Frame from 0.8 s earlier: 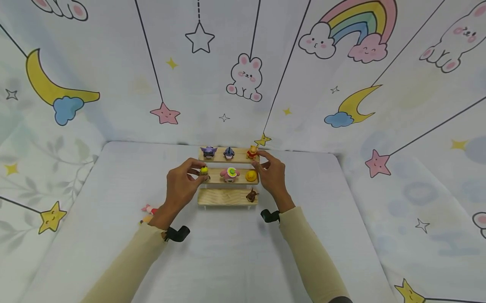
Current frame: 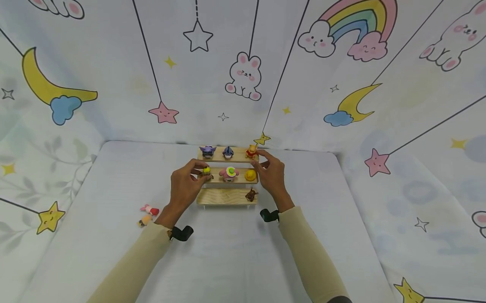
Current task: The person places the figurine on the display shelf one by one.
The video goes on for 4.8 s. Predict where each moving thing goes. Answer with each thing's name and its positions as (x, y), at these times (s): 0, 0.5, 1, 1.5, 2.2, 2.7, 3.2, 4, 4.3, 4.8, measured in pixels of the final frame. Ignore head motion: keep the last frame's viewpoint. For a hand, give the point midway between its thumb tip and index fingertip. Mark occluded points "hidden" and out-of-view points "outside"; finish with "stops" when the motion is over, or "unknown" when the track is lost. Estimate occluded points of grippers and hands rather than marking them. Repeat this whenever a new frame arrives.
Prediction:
left hand: (210, 171) (211, 171) (208, 172) (194, 175) (169, 182) (152, 189) (144, 201) (143, 208) (144, 205) (153, 200)

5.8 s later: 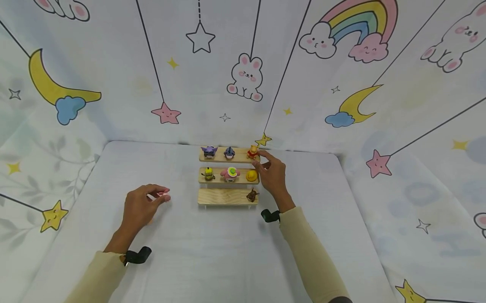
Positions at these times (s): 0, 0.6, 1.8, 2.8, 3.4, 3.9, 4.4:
pink and red figurine: (163, 194) (186, 193) (222, 191) (228, 194) stops
left hand: (168, 195) (192, 191) (227, 189) (234, 192) (230, 193) (216, 195) (192, 197)

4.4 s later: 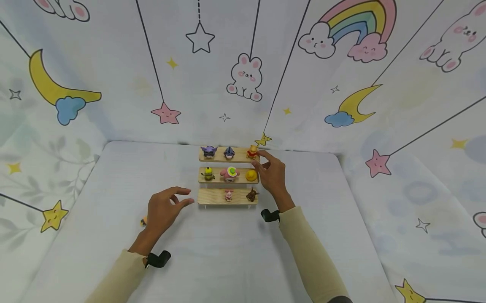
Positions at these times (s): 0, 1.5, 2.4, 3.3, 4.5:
peach-headed figurine: (144, 221) (146, 219) (161, 195) (176, 191) (205, 194)
left hand: (192, 196) (152, 220) (165, 194) (182, 188) (211, 190)

